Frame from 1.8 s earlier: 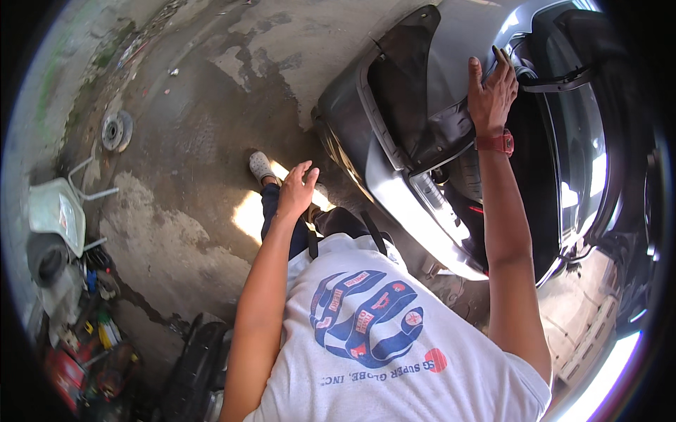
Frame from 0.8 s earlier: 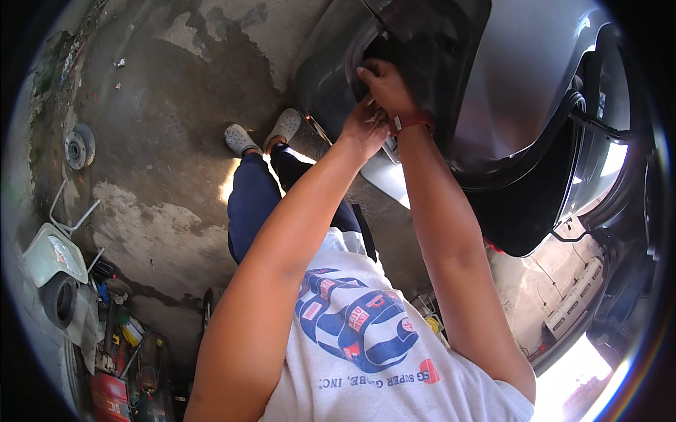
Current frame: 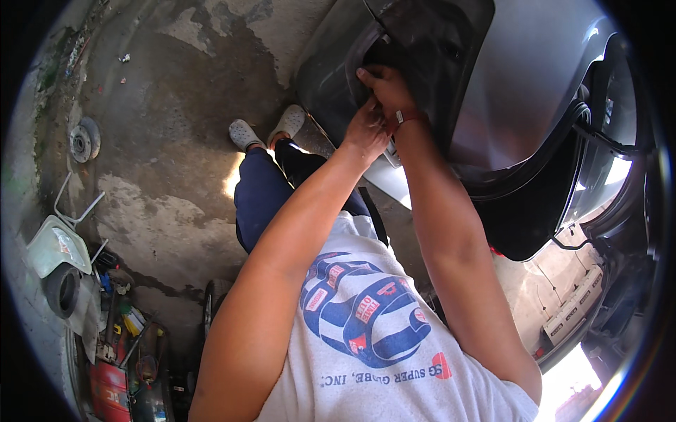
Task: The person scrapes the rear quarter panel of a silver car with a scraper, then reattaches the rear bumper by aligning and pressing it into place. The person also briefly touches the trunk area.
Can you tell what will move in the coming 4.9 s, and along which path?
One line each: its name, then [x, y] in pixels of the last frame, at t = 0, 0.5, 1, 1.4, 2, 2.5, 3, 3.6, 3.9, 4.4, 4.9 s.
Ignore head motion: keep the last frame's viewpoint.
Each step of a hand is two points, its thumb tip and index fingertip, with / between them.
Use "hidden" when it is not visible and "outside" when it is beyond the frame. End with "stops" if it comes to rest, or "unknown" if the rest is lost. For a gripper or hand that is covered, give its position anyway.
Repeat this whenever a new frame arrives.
left hand: [387, 126]/[390, 111] [385, 124]/[391, 108] [379, 135]/[388, 123] [270, 159]/[268, 150] [230, 194]/[230, 194] [227, 192]/[226, 192] [227, 197]/[228, 196] [220, 192]/[221, 192] [210, 186]/[212, 187] [151, 139]/[155, 140] [174, 141]/[177, 140]
right hand: [354, 69]/[357, 68] [350, 72]/[354, 69] [360, 73]/[364, 70] [360, 78]/[359, 78] [357, 72]/[360, 72] [347, 75]/[363, 69] [337, 75]/[358, 66] [346, 58]/[363, 59] [368, 43]/[369, 48] [383, 56]/[385, 70] [268, 187]/[280, 199]

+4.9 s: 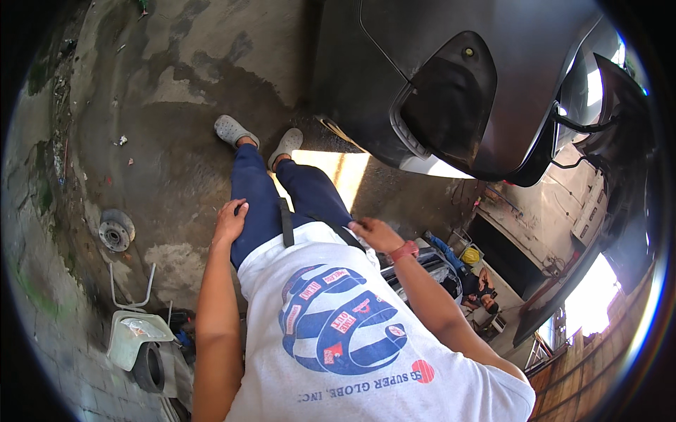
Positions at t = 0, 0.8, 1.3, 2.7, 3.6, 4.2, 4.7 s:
left hand: [243, 203]/[241, 200] [252, 212]/[249, 207] [324, 161]/[318, 154] [351, 104]/[332, 85] unknown
right hand: [356, 214]/[359, 215] [555, 102]/[567, 87] [557, 89]/[564, 77] [579, 145]/[588, 143] [567, 137]/[583, 128] [563, 122]/[576, 97] [580, 106]/[583, 86]

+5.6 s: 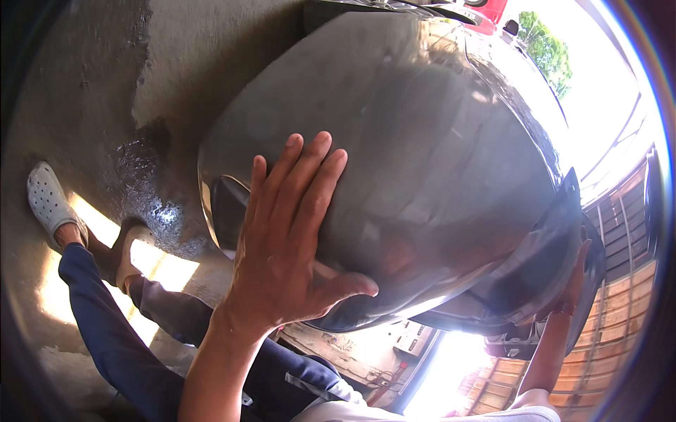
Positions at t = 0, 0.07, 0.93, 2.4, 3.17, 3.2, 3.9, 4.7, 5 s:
left hand: [382, 292]/[334, 154] [381, 294]/[334, 154] [346, 253]/[283, 146] [433, 249]/[390, 121] unknown
right hand: [588, 244]/[573, 234] [588, 243]/[572, 234] [587, 238]/[571, 228] [583, 226]/[570, 212] [565, 233]/[560, 222] [565, 234]/[561, 222] [565, 240]/[569, 225] [565, 240]/[568, 226] [568, 245]/[569, 229]

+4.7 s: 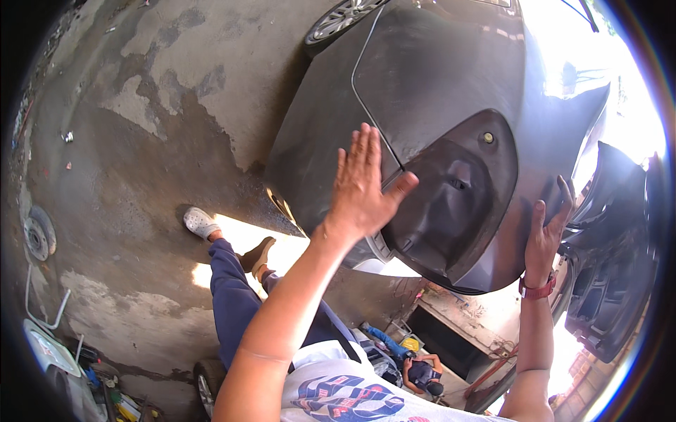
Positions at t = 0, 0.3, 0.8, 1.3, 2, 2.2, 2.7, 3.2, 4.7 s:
left hand: [412, 179]/[365, 129] [264, 58]/[252, 40] [380, 64]/[351, 51] [350, 207]/[318, 167] [378, 237]/[334, 200] [383, 235]/[337, 201] [333, 218]/[289, 200] [374, 231]/[311, 217] [414, 243]/[382, 193]
right hand: [541, 198]/[561, 177] [537, 205]/[560, 181] [534, 206]/[560, 179] [535, 200]/[560, 176] [542, 191]/[561, 166] [545, 184]/[562, 164] [557, 160]/[568, 130] [567, 148]/[572, 122] [560, 191]/[567, 169]

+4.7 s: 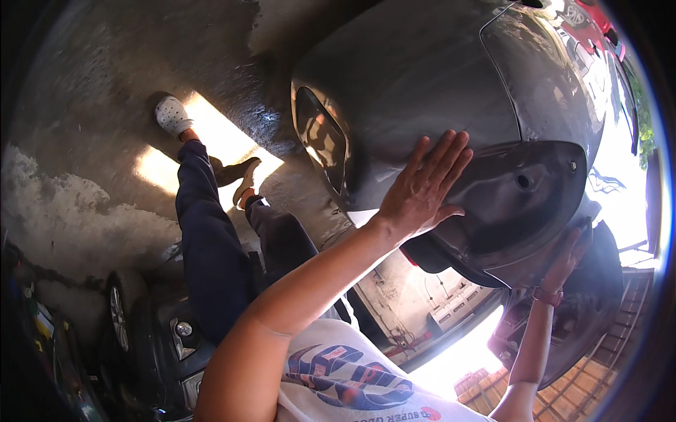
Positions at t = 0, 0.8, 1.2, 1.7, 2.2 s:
left hand: [462, 214]/[465, 150] [385, 171]/[340, 122] [386, 197]/[349, 145] [344, 139]/[330, 108] [356, 172]/[351, 135]

